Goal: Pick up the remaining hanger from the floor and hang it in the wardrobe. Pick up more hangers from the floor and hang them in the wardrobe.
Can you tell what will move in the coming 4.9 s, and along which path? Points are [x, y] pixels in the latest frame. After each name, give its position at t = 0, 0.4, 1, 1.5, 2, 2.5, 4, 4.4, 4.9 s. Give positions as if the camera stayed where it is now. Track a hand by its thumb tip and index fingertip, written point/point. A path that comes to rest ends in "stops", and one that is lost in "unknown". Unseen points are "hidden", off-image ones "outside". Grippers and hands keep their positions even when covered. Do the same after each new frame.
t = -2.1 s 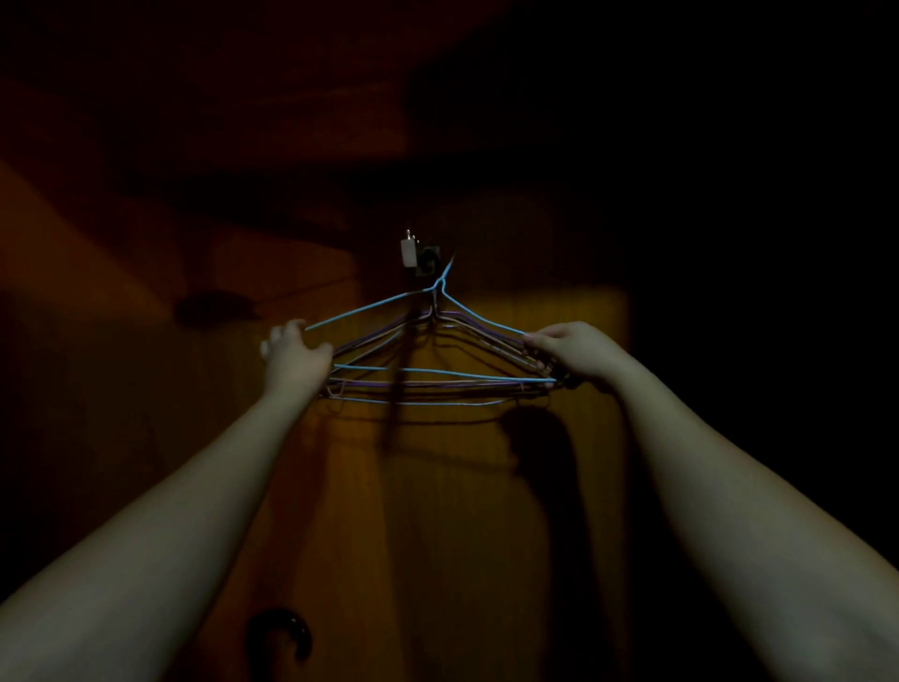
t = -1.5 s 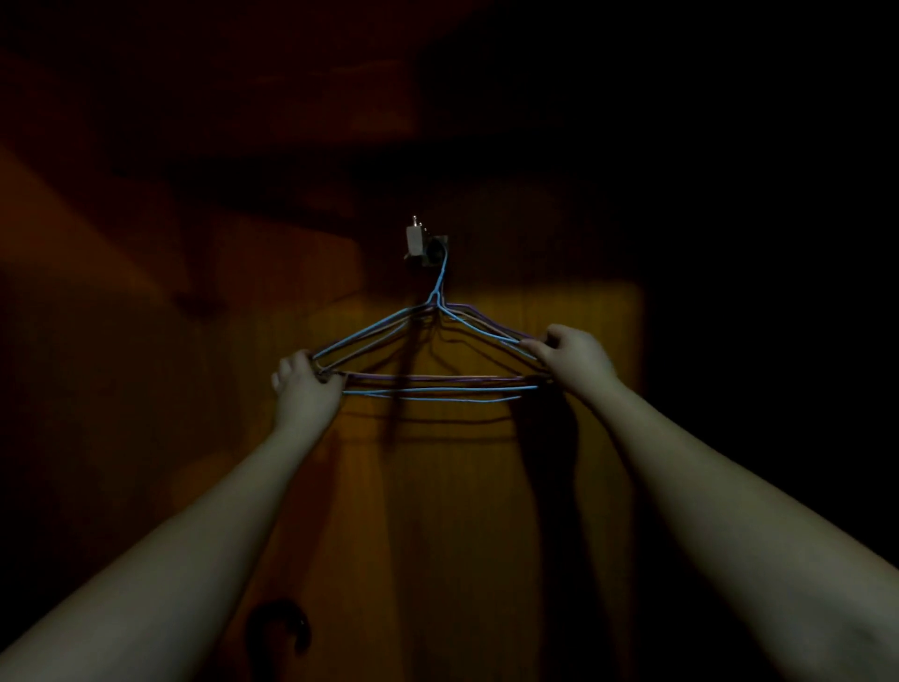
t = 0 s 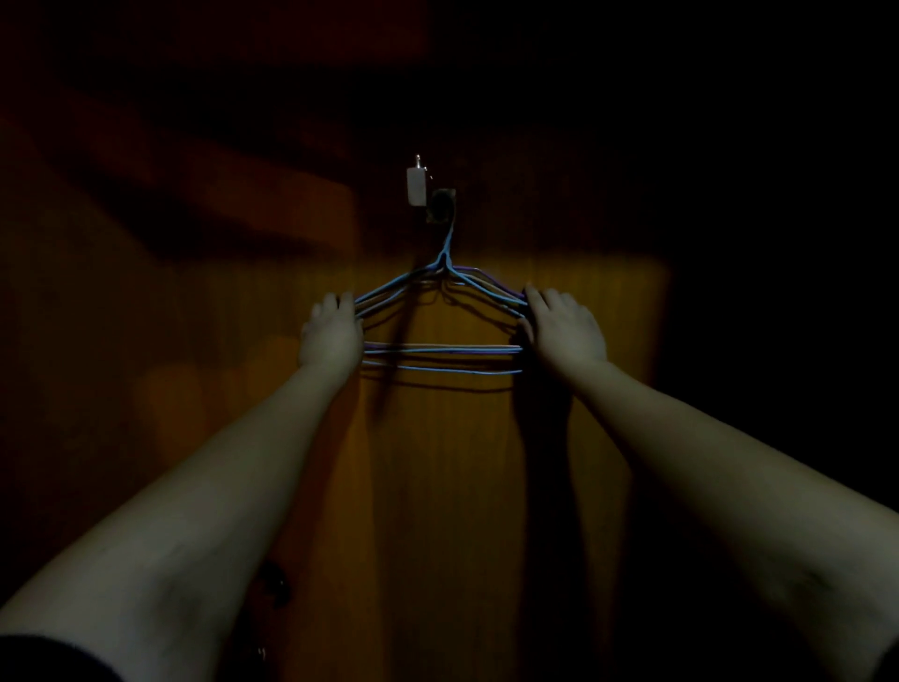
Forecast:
light blue wire hanger: [442, 309] [444, 313] [405, 358] hidden hidden hidden hidden hidden hidden
left hand: [358, 320]/[344, 293] [354, 333]/[322, 295] [291, 636]/[299, 621] outside unknown
right hand: [523, 315]/[533, 278] [529, 327]/[544, 285] [535, 676]/[550, 634] outside unknown

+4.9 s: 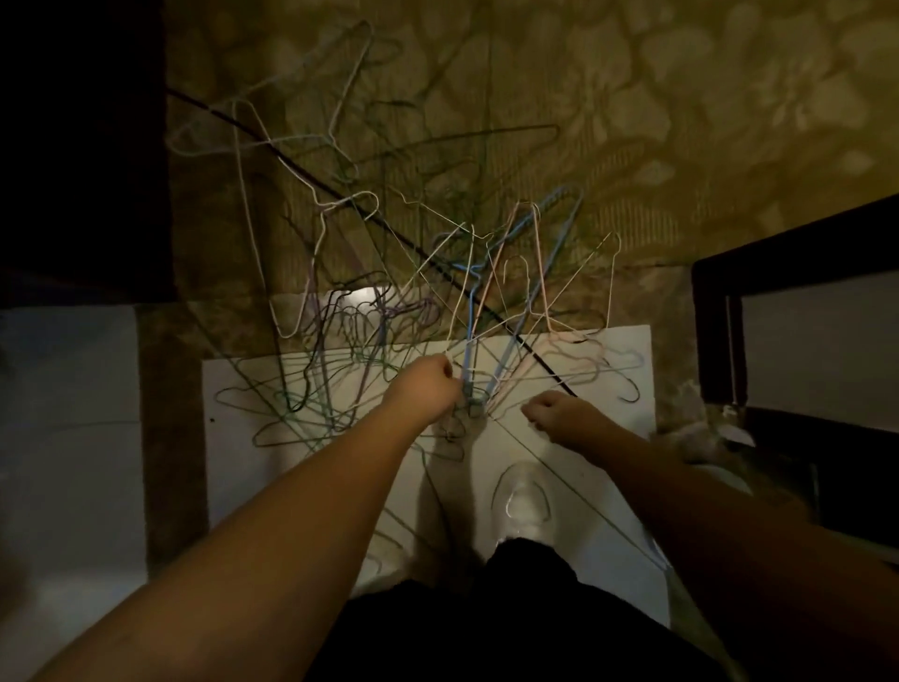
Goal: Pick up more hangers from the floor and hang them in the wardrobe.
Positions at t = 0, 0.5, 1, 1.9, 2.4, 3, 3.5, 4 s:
bunch of pink, white and dark wire hangers: [527, 302] [528, 310] [522, 299] [486, 206] [484, 161] [468, 190] [515, 174] [502, 154]
thick blue hanger: [508, 295] [508, 295] [567, 247] [532, 83] [535, 57] [504, 123] [587, 139] [556, 148]
left hand: [455, 378]/[449, 380] [510, 365]/[480, 328] [531, 302]/[512, 291] [486, 189]/[491, 202] [489, 136]/[486, 147] [467, 188]/[467, 189] [525, 177]/[516, 166] [490, 84]/[502, 99]
right hand: [521, 407]/[528, 413] [524, 344]/[519, 348] [551, 293]/[545, 292] [529, 99]/[535, 130] [620, 42]/[630, 29] [527, 122]/[531, 122] [600, 120]/[604, 122] [587, 93]/[584, 91]

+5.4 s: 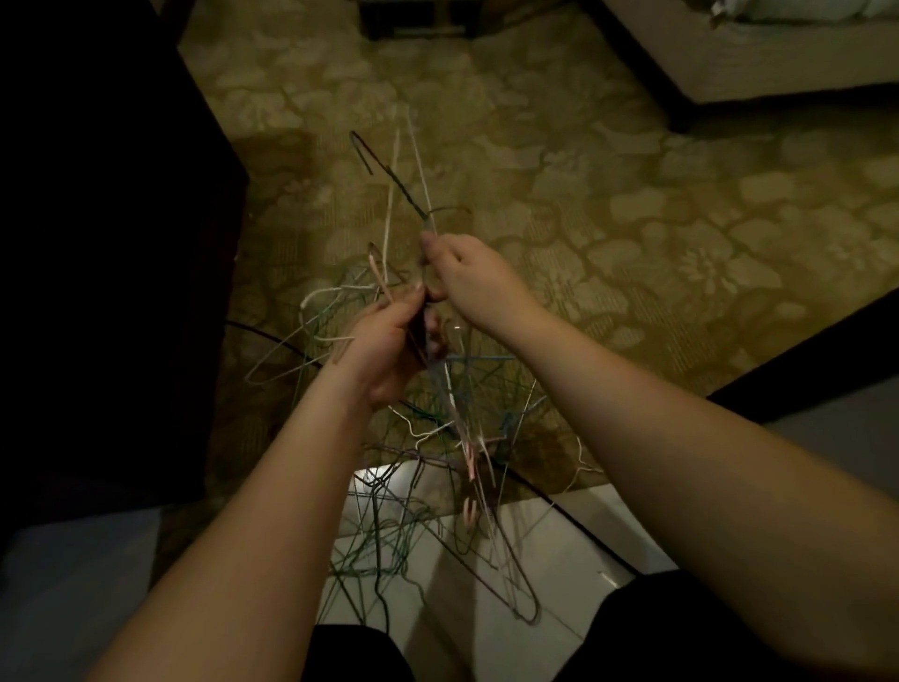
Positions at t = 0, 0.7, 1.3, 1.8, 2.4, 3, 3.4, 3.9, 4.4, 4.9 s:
bunch of pink, white and dark wire hangers: [421, 330] [363, 352] [360, 323] [383, 359] [371, 364] [349, 358] [357, 358] [363, 328] [340, 287] [306, 318]
left hand: [423, 284]/[443, 299] [336, 312]/[345, 310] [329, 280]/[339, 282] [363, 303]/[381, 319] [354, 314]/[368, 333] [316, 314]/[327, 334] [340, 313]/[358, 334] [338, 264]/[357, 286] [309, 220]/[332, 245] [311, 283]/[321, 282]
right hand: [425, 233]/[423, 268] [441, 464]/[431, 441] [436, 356]/[436, 390] [461, 423]/[447, 437] [425, 423]/[424, 431] [415, 466]/[415, 463] [410, 419]/[428, 440] [439, 385]/[447, 413] [420, 331]/[416, 341] [390, 320]/[378, 322]

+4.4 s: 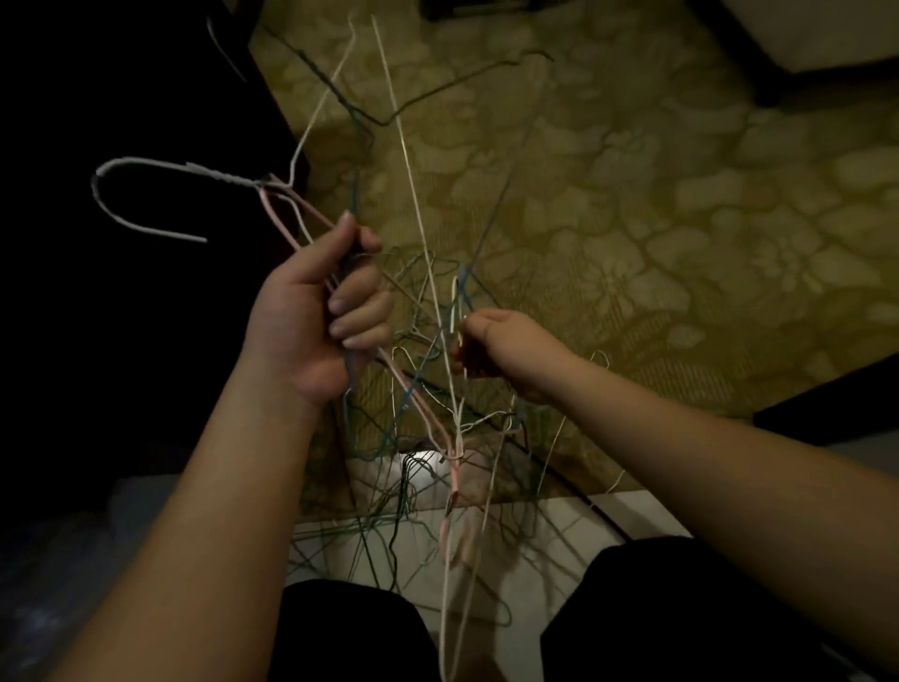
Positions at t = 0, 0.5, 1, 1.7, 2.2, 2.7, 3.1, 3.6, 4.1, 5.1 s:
bunch of pink, white and dark wire hangers: [379, 288] [350, 315] [345, 343] [345, 373] [366, 377] [405, 368] [423, 360] [418, 382] [409, 378] [371, 324]
thick blue hanger: [485, 316] [485, 316] [485, 316] [485, 316] [551, 456] [529, 388] [450, 316] [403, 329] [402, 322] [342, 261]
purple wire hanger: [507, 555] [507, 555] [507, 555] [507, 555] [507, 555] [507, 555] [507, 555] [507, 555] [546, 550] [530, 436]
left hand: [353, 224]/[373, 250] [356, 281]/[364, 281] [349, 315]/[365, 312] [309, 335]/[322, 336] [339, 345]/[355, 350] [391, 328]/[389, 376] [437, 323]/[452, 349] [397, 322]/[422, 319] [366, 316]/[394, 331] [313, 273]/[338, 326]
right hand: [461, 326]/[456, 337] [432, 315]/[420, 316] [431, 332]/[418, 326] [555, 405]/[561, 404] [545, 412]/[543, 424] [531, 332]/[529, 350] [444, 289]/[438, 308] [474, 300]/[474, 299] [507, 518]/[513, 518] [494, 422]/[514, 439]

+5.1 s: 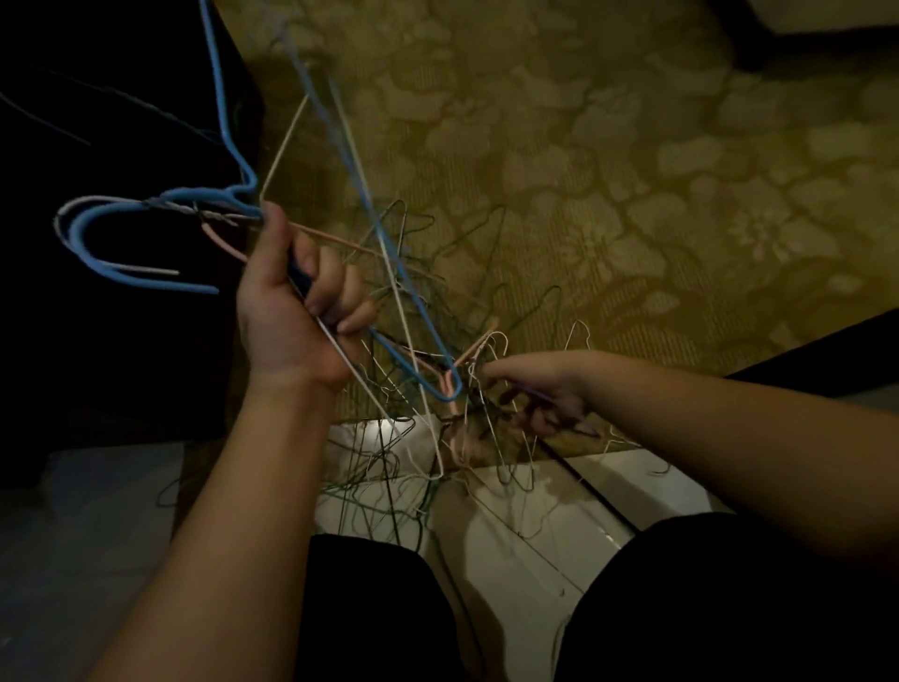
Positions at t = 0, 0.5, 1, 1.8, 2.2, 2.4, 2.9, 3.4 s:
bunch of pink, white and dark wire hangers: [351, 274] [298, 273] [293, 277] [252, 281] [272, 275] [259, 282] [317, 331] [352, 342]
thick blue hanger: [316, 197] [215, 176] [189, 183] [154, 195] [181, 184] [171, 200] [341, 268] [357, 298]
purple wire hanger: [527, 401] [542, 396] [510, 399] [520, 404] [529, 404] [537, 384] [569, 422] [590, 394]
left hand: [279, 211]/[312, 275] [182, 209]/[225, 275] [153, 214]/[185, 290] [135, 222]/[166, 302] [152, 217]/[180, 307] [163, 226]/[176, 308] [321, 282]/[299, 332] [356, 275]/[348, 319]
right hand: [478, 387]/[498, 404] [546, 377]/[542, 396] [508, 370]/[516, 400] [542, 375]/[541, 408] [516, 364]/[524, 394] [549, 354]/[540, 389] [591, 398]/[567, 422] [685, 391]/[686, 396]

